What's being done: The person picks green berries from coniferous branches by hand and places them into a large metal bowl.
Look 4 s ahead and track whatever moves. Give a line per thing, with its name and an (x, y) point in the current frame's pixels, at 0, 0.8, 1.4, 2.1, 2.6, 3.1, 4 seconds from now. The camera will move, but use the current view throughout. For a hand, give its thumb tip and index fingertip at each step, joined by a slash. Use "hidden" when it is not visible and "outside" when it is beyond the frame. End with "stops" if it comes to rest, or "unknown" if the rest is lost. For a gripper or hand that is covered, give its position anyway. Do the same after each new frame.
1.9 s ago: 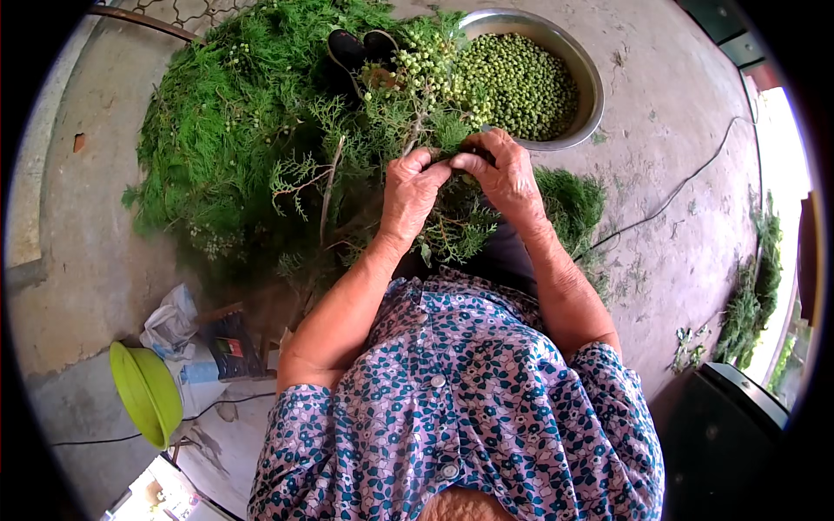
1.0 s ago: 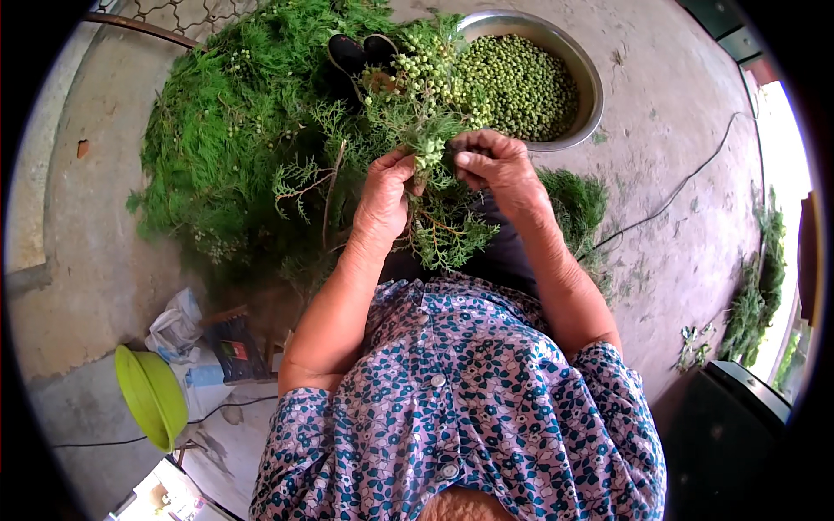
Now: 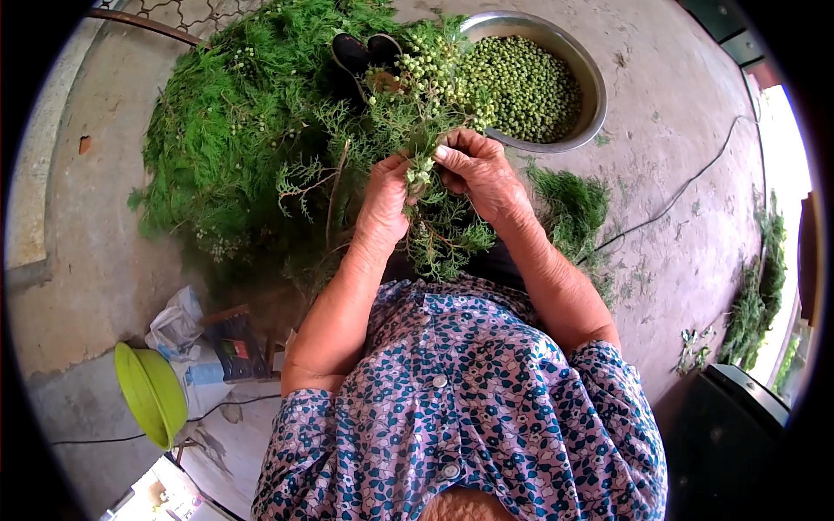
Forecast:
conifer branch with green berries: (426, 128) (427, 126) (427, 125) (426, 125) (424, 126) (423, 127) (413, 140)
left hand: (415, 153)/(425, 156) (432, 154)/(443, 151) (443, 163)/(439, 149) (446, 166)/(446, 161) (449, 176)/(450, 175) (359, 144)/(374, 160) (326, 173)/(342, 163)
right hand: (439, 148)/(435, 154) (442, 162)/(434, 141) (459, 149)/(461, 145) (468, 144)/(461, 154) (445, 161)/(448, 152) (546, 96)/(530, 95) (450, 152)/(437, 142)

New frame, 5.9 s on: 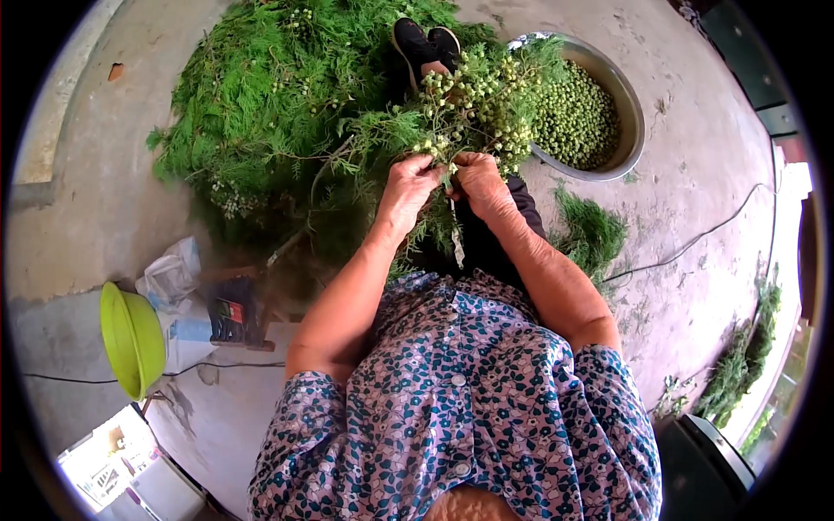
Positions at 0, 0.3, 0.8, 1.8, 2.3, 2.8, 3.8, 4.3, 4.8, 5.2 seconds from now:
left hand: (446, 168)/(447, 166) (450, 169)/(454, 165) (455, 176)/(460, 159) (452, 179)/(451, 174) (446, 169)/(446, 173) (446, 172)/(445, 173) (453, 173)/(453, 165) (454, 177)/(452, 167) (457, 179)/(456, 169) (455, 186)/(459, 169)
right hand: (448, 167)/(444, 171) (449, 169)/(439, 168) (453, 181)/(449, 163) (472, 161)/(467, 163) (468, 158)/(462, 167) (498, 151)/(477, 149) (451, 181)/(453, 156) (452, 185)/(455, 165) (465, 173)/(464, 170) (455, 172)/(455, 170)

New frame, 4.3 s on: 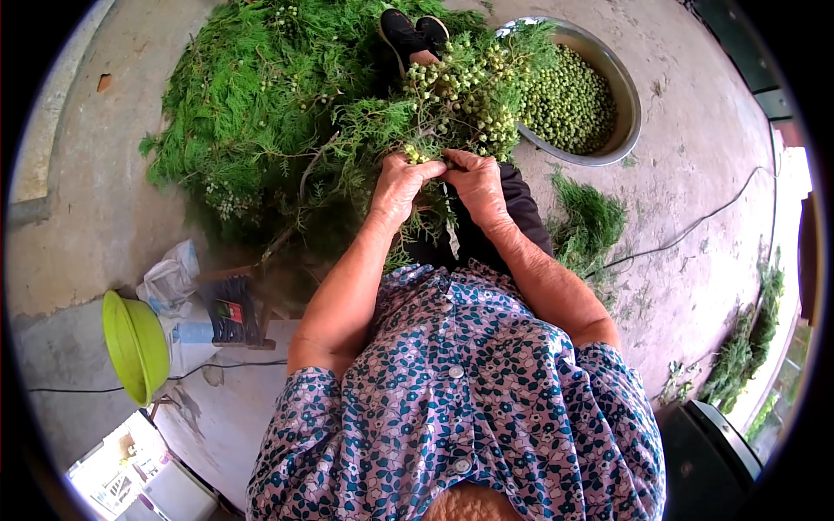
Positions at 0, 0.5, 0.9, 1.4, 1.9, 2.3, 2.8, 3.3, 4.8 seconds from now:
left hand: (443, 164)/(441, 154) (446, 166)/(445, 156) (445, 173)/(449, 156) (439, 165)/(440, 162) (437, 159)/(438, 159) (433, 157)/(437, 157) (441, 163)/(441, 165) (438, 164)/(438, 171) (457, 193)/(452, 188)
right hand: (442, 172)/(444, 152) (454, 159)/(453, 157) (444, 159)/(444, 157) (459, 156)/(454, 161) (440, 161)/(443, 161) (448, 162)/(442, 168) (444, 157)/(448, 158) (451, 158)/(449, 164) (610, 90)/(578, 81)

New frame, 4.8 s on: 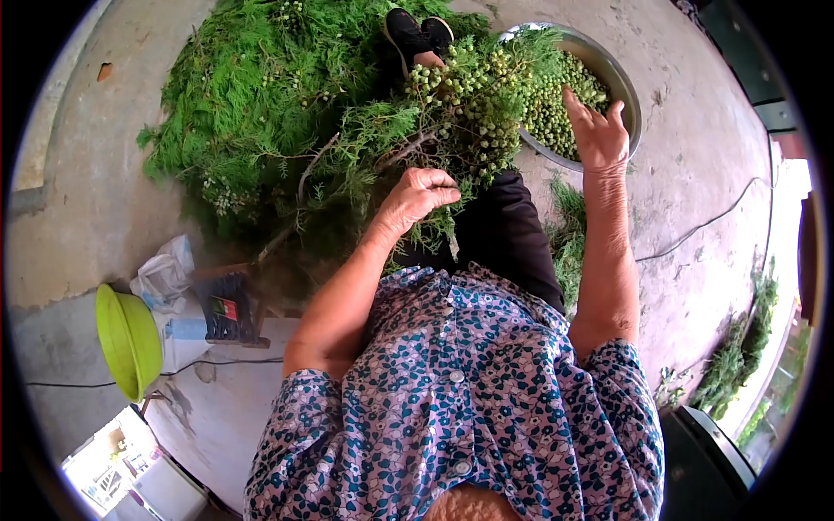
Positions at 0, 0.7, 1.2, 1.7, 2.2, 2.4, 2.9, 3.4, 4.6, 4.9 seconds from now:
left hand: (459, 197)/(454, 192) (442, 154)/(443, 157) (402, 119)/(394, 123) (395, 116)/(399, 112) (426, 144)/(431, 140) (427, 151)/(432, 145) (432, 150)/(439, 143) (420, 156)/(432, 145) (425, 149)/(430, 150) (408, 137)/(413, 135)
right hand: (614, 101)/(583, 91) (448, 168)/(439, 155) (459, 172)/(441, 156) (457, 165)/(441, 152) (433, 138)/(439, 125) (443, 136)/(443, 132) (451, 127)/(451, 130) (436, 126)/(439, 132) (455, 118)/(455, 117) (458, 123)/(455, 116)

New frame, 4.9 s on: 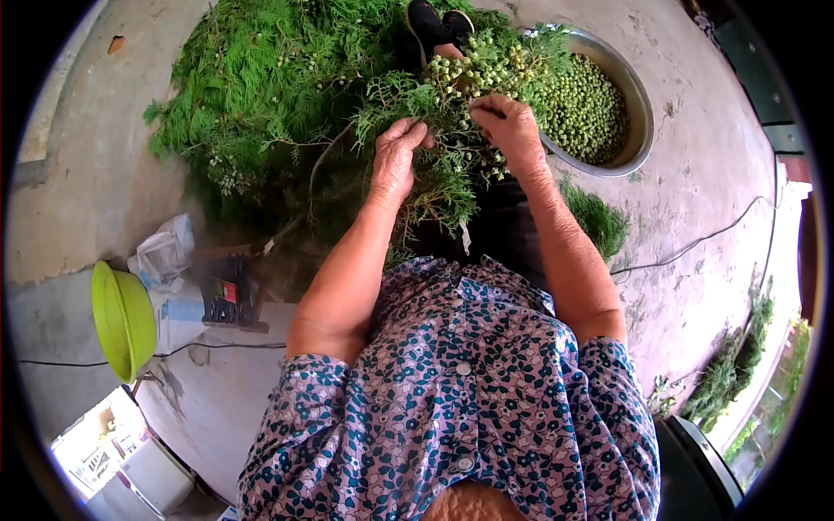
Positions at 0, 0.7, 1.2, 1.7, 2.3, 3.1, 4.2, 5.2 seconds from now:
left hand: (426, 125)/(431, 124) (425, 124)/(428, 125) (423, 124)/(426, 125) (433, 127)/(432, 121) (454, 148)/(456, 137) (423, 129)/(433, 133) (426, 134)/(429, 133) (403, 127)/(408, 132)
right hand: (477, 114)/(474, 107) (464, 168)/(461, 168) (485, 148)/(483, 141) (492, 138)/(487, 129) (454, 133)/(449, 127) (436, 135)/(435, 140) (446, 138)/(440, 139) (519, 103)/(503, 101)

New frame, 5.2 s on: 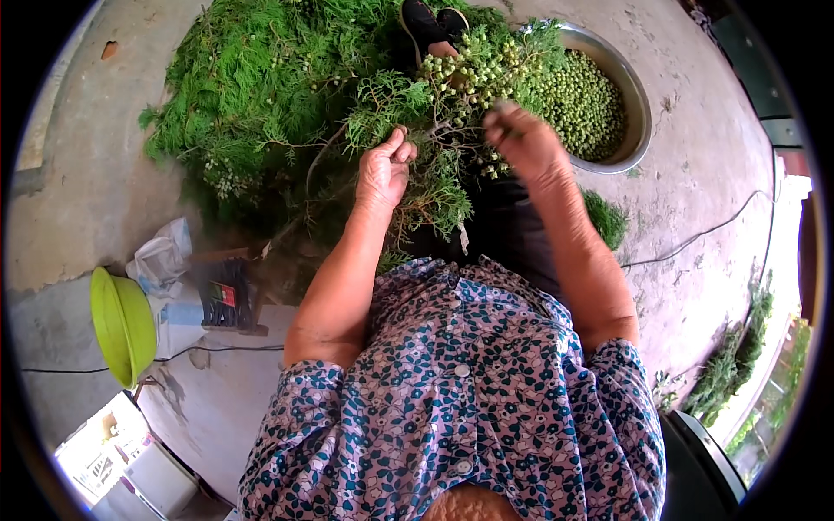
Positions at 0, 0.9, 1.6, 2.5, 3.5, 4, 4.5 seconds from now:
conifer branch with green berries: (461, 111) (463, 115) (465, 113) (462, 110) (469, 106) (493, 82) (539, 55)
sparse conifer branch with thick stem: (315, 160) (315, 160) (315, 160) (315, 160) (314, 181) (304, 162) (295, 149)
left hand: (398, 127)/(403, 132) (395, 129)/(402, 133) (400, 129)/(406, 132) (389, 147)/(372, 133) (397, 155)/(400, 155) (415, 155)/(417, 149) (442, 131)/(450, 102)
right hand: (516, 101)/(499, 99) (449, 177)/(453, 172) (586, 118)/(565, 108) (454, 152)/(456, 150) (458, 151)/(455, 145) (477, 122)/(467, 116) (508, 81)/(499, 82)

